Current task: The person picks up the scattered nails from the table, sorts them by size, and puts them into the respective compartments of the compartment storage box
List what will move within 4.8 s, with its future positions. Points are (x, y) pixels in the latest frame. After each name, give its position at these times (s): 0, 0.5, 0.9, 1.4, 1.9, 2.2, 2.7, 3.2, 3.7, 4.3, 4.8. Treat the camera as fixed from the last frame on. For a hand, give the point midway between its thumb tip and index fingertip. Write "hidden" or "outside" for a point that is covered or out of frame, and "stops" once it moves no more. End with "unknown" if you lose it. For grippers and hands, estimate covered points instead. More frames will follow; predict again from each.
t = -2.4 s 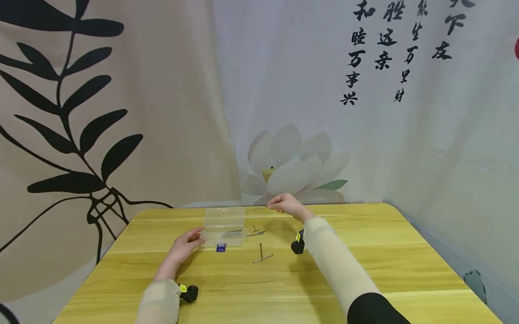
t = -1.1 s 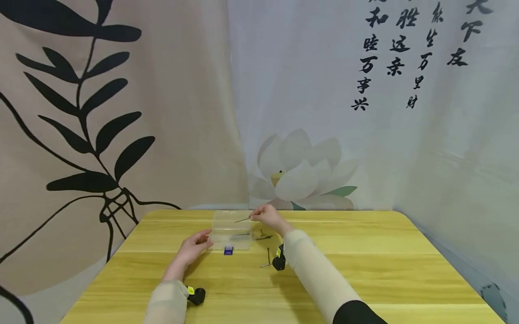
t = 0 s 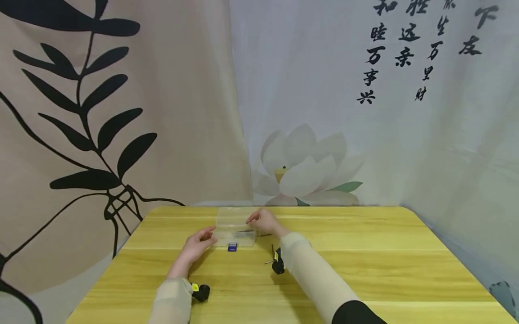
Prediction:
long metal nail: (264, 235) (264, 235) (264, 235) (266, 235) (266, 238) (266, 238) (272, 229) (272, 222) (274, 211) (275, 203) (271, 207)
right hand: (244, 224) (262, 222) (268, 230) (268, 233) (268, 233) (269, 233) (274, 224) (275, 217) (276, 206) (276, 199) (273, 201)

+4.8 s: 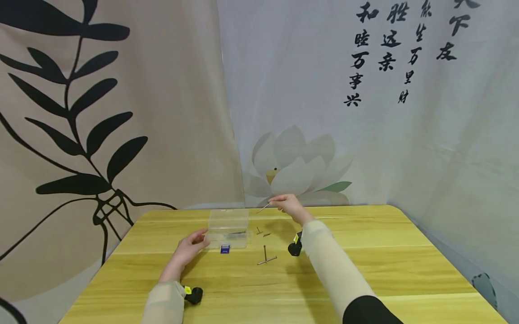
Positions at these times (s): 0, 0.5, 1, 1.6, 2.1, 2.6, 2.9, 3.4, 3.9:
long metal nail: (263, 208) (255, 213) (245, 218) (235, 226) (229, 228) (223, 234) (225, 236) hidden hidden
right hand: (265, 202) (257, 207) (247, 210) (235, 218) (229, 221) (225, 229) (227, 229) (245, 227) (260, 243)

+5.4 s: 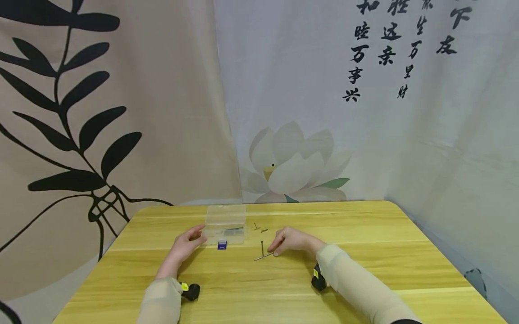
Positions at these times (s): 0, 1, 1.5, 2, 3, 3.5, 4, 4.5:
long metal nail: (264, 257) (264, 258) (261, 256) (263, 259) (264, 250) (265, 231) (265, 220) (263, 213)
right hand: (267, 252) (266, 252) (266, 253) (265, 254) (268, 244) (268, 228) (268, 217) (266, 210)

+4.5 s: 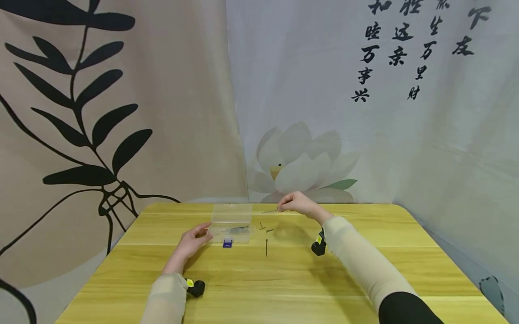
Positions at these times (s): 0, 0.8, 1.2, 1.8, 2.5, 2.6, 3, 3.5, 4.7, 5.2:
long metal nail: (270, 212) (256, 205) (248, 207) (238, 215) (227, 223) (226, 224) (225, 226) hidden hidden hidden
right hand: (273, 209) (258, 203) (251, 206) (242, 214) (233, 222) (231, 222) (226, 223) (232, 216) (267, 240) (266, 247)

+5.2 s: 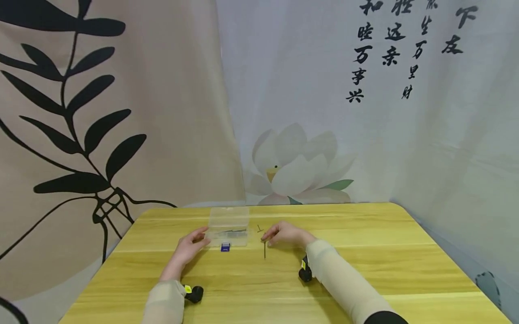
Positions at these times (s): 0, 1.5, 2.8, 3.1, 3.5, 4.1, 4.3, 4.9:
long metal nail: (264, 250) (267, 254) (258, 249) (260, 242) (268, 226) (268, 211) (268, 208) (254, 212)
right hand: (260, 242) (261, 245) (261, 242) (263, 236) (270, 223) (271, 207) (270, 204) (256, 208)

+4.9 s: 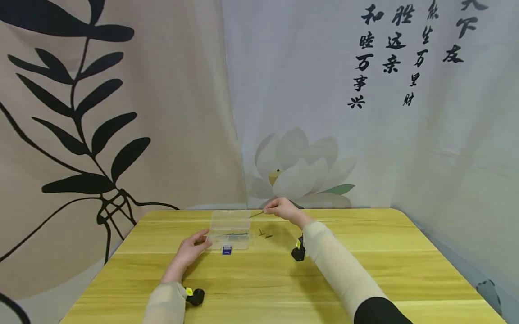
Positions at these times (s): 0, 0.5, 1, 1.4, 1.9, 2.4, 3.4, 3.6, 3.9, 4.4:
long metal nail: (256, 214) (241, 223) (230, 231) (225, 233) (227, 233) (220, 236) hidden hidden hidden hidden
right hand: (259, 211) (243, 220) (231, 227) (225, 229) (230, 230) (223, 230) (260, 224) (265, 228) (266, 233) (266, 234)

